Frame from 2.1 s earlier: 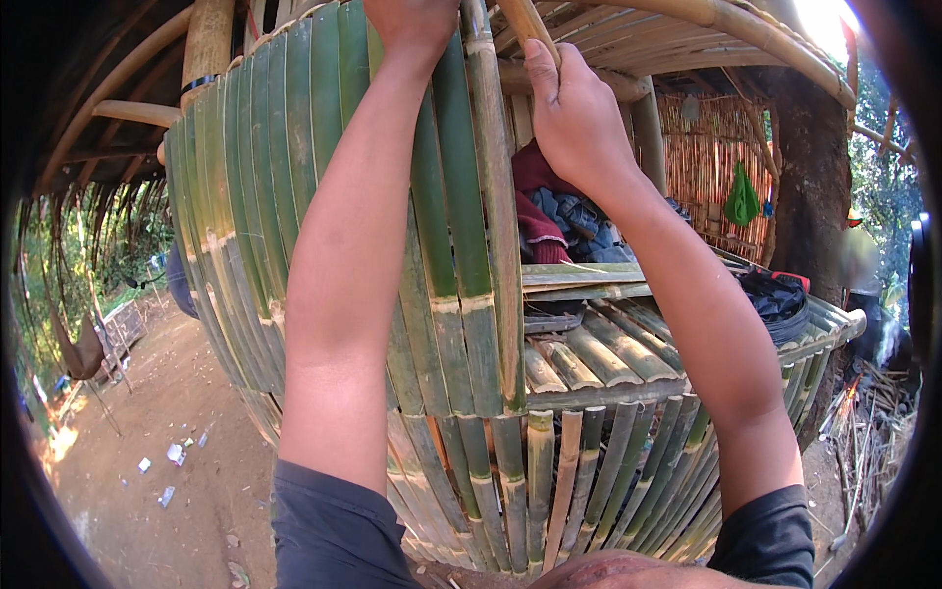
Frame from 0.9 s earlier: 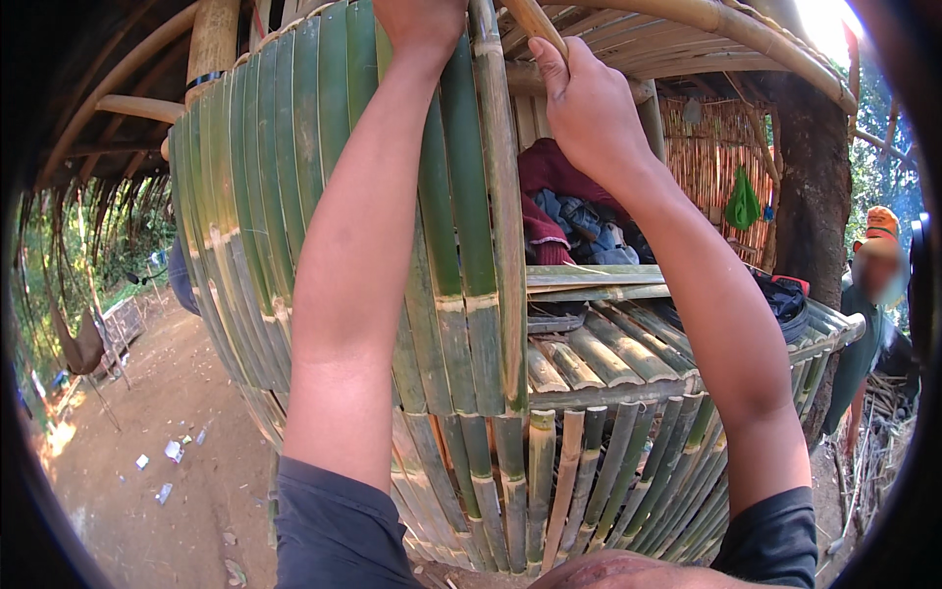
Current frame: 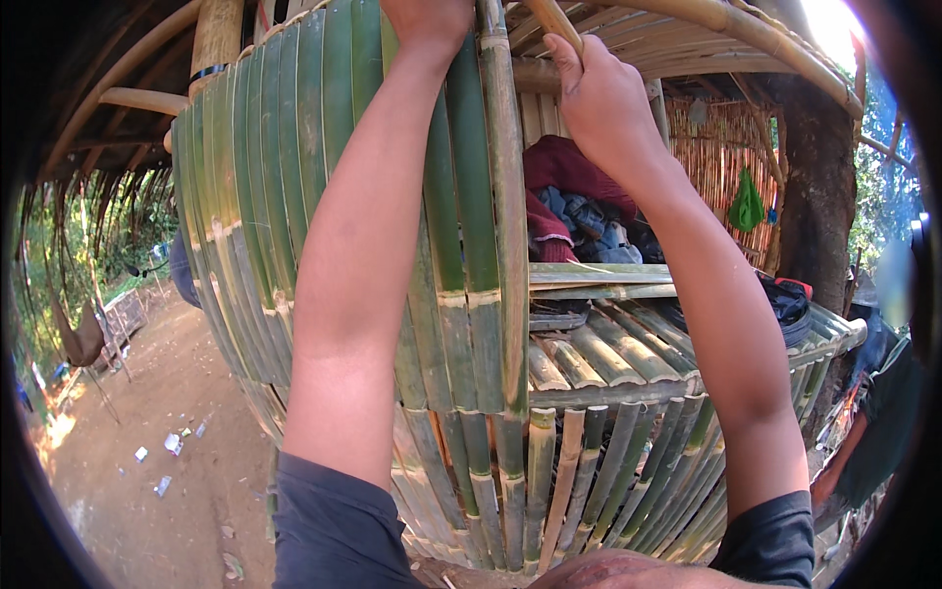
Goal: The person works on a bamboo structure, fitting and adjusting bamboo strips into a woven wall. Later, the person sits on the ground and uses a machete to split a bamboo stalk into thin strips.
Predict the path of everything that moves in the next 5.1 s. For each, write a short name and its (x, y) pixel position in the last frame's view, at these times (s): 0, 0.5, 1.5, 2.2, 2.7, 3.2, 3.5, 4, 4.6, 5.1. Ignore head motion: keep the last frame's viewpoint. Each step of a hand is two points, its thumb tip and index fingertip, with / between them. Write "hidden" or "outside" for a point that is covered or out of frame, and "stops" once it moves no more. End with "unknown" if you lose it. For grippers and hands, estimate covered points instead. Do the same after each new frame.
small axe with wooden handle: (553, 18) (552, 12) (555, 15) (551, 13) (570, 42) (555, 56) (562, 68) (585, 169) (571, 158) (550, 59)
left hand: outside outside outside outside outside outside (521, 234)/(467, 186) (533, 406)/(507, 379) (529, 405)/(511, 382) (529, 408)/(513, 385)
right hand: (551, 38)/(571, 54) (539, 36)/(563, 58) (551, 39)/(577, 59) (549, 39)/(574, 59) (522, 74)/(550, 90) (496, 105)/(517, 115) (501, 104)/(514, 116) (507, 86)/(529, 98) (504, 91)/(526, 103) (498, 101)/(524, 117)

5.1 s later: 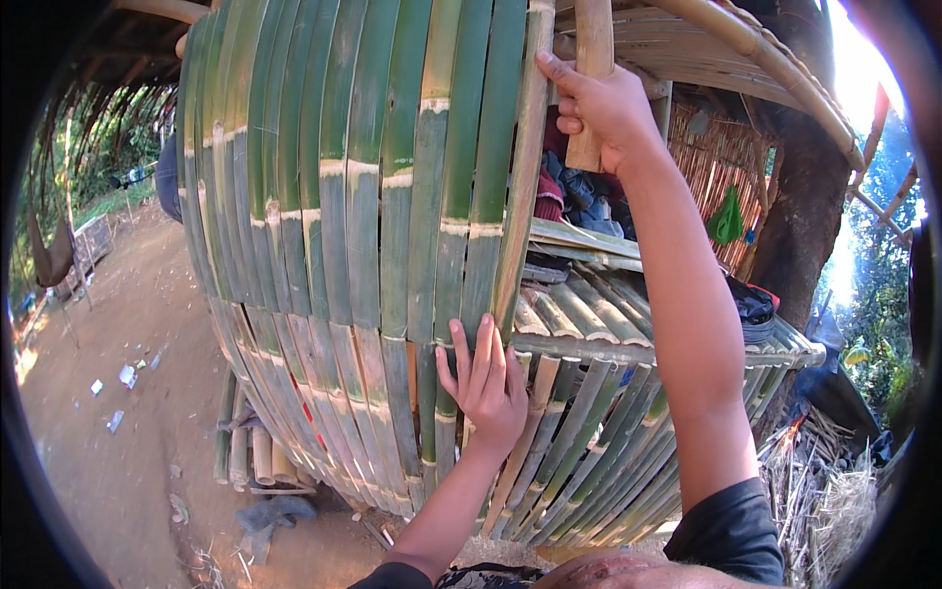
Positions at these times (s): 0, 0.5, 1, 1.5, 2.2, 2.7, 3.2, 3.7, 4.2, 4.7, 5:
small axe with wooden handle: (593, 32) (600, 28) (599, 30) (593, 38) (590, 72) (602, 24) (602, 24) (602, 25) (600, 27) outside outside
left hand: (505, 353)/(493, 327) (505, 354)/(494, 328) (507, 353)/(492, 324) (500, 25)/outside (530, 35)/outside (553, 7)/outside (549, 7)/outside (552, 7)/outside (552, 8)/outside (555, 14)/outside (559, 18)/outside
right hand: (536, 56)/(555, 76) (543, 57)/(553, 73) (542, 57)/(553, 75) (536, 57)/(551, 69) (539, 58)/(553, 72) (540, 58)/(548, 75) (539, 59)/(547, 74) (541, 58)/(549, 76) (540, 56)/(546, 76) (605, 30)/(620, 47) (598, 34)/(616, 49)

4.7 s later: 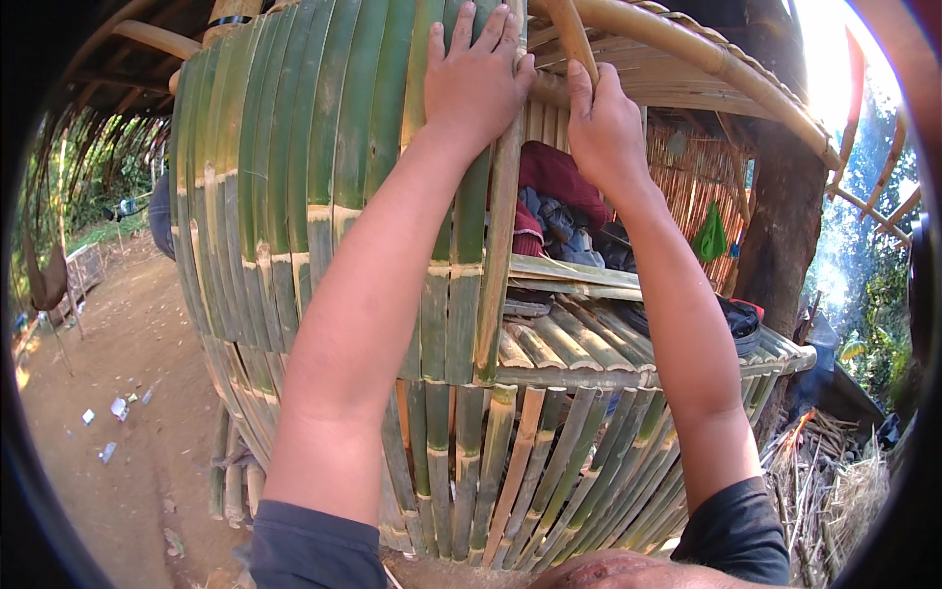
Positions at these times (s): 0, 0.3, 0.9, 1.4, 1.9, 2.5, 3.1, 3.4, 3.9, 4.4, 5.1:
small axe with wooden handle: (570, 27) (553, 17) (567, 17) (589, 11) (590, 8) (587, 10) (591, 16) (602, 18) (594, 18) (565, 26) (572, 23)
right hand: (571, 68)/(586, 83) (564, 72)/(583, 85) (573, 64)/(590, 78) (580, 44)/(596, 59) (580, 33)/(595, 49) (582, 33)/(599, 51) (584, 46)/(600, 66) (589, 34)/(600, 52) (575, 51)/(586, 65) (572, 60)/(590, 75) (575, 57)/(594, 74)

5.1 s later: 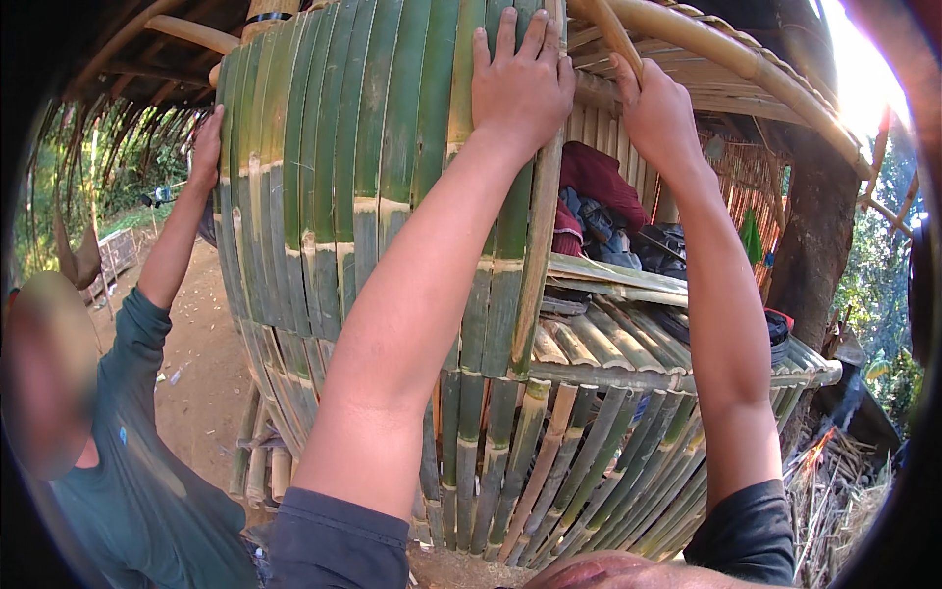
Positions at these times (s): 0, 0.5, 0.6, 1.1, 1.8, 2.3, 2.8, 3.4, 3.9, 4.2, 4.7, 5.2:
small axe with wooden handle: (609, 25) (638, 8) (642, 29) (674, 330) (633, 490) (609, 472) (632, 495) (666, 323) (656, 292) (652, 296) (655, 307) (655, 307)
left hand: (564, 56)/(547, 14) (564, 58)/(545, 19) (579, 58)/(554, 17) (554, 291)/(530, 242) (531, 359)/(512, 323) (532, 380)/(514, 350) (529, 382)/(514, 365) (510, 391)/(491, 365) (505, 395)/(491, 374) (514, 385)/(507, 367) stops
right hand: (614, 59)/(632, 76) (642, 61)/(644, 55) (651, 91)/(644, 65) (647, 381)/(632, 399) (600, 531)/(600, 547) (579, 520)/(578, 534) (593, 538)/(596, 555) (682, 382)/(690, 356) (690, 325)/(685, 286) (694, 320)/(680, 275) (510, 323)/(513, 310) (509, 323)/(527, 327)

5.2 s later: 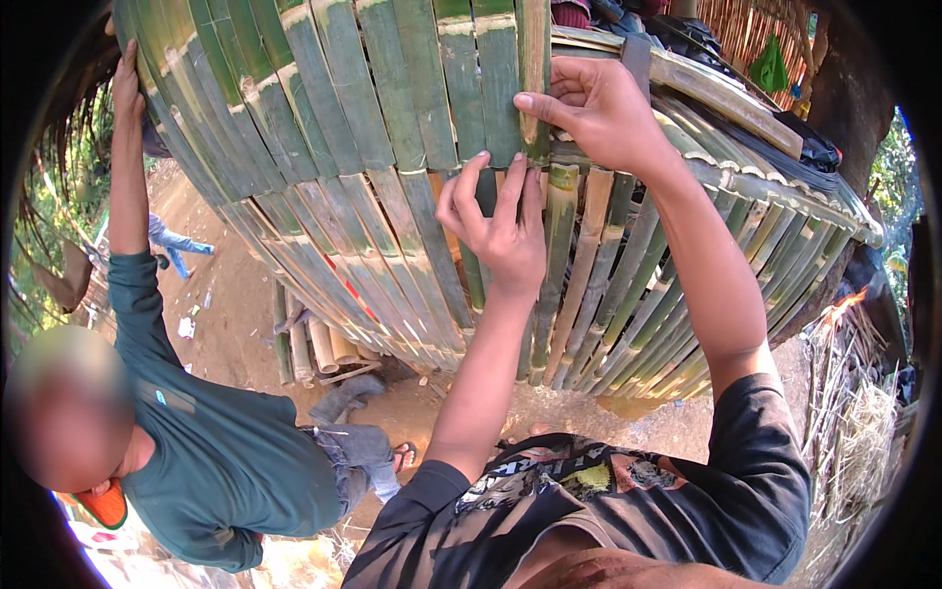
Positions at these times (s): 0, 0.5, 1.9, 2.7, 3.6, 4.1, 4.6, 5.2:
green bamboo strip: hidden hidden hidden hidden hidden (624, 45) (588, 49) (570, 29)
left hand: (529, 178)/(523, 159) (528, 178)/(523, 161) (511, 190)/(443, 158) (469, 169)/(380, 160) (488, 351)/(475, 336) (539, 369)/(535, 359) (615, 375)/(611, 365) (646, 367)/(641, 359)
right hand: (516, 101)/(540, 107) (517, 102)/(536, 103) (545, 84)/(543, 80) (535, 98)/(537, 87) unknown

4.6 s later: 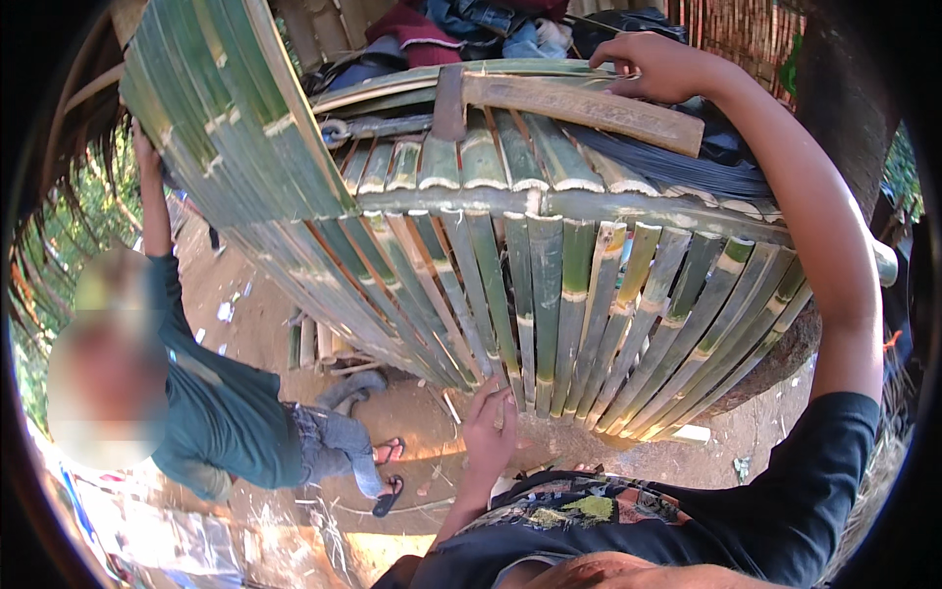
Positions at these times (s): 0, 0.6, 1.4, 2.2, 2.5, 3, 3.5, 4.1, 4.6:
green bamboo strip: (493, 69) (475, 53) (644, 34) (452, 67) (370, 32) (370, 12) (377, 7) (378, 22) (380, 18)
left hand: (510, 401)/(509, 391) (544, 400)/(543, 391) (548, 314)/(550, 280) (482, 301)/(473, 279) (388, 246)/(376, 234) (395, 220)/(369, 204) (399, 211)/(374, 198) (403, 208)/(369, 189) (403, 209)/(369, 188)
right hand: (605, 88)/(598, 62) (595, 52)/(607, 40) (714, 47)/(672, 35) (451, 161)/(455, 149) (340, 82)/(359, 70) (339, 86)/(356, 86) (338, 87)/(348, 77) (331, 84)/(347, 81) (333, 81)/(346, 77)

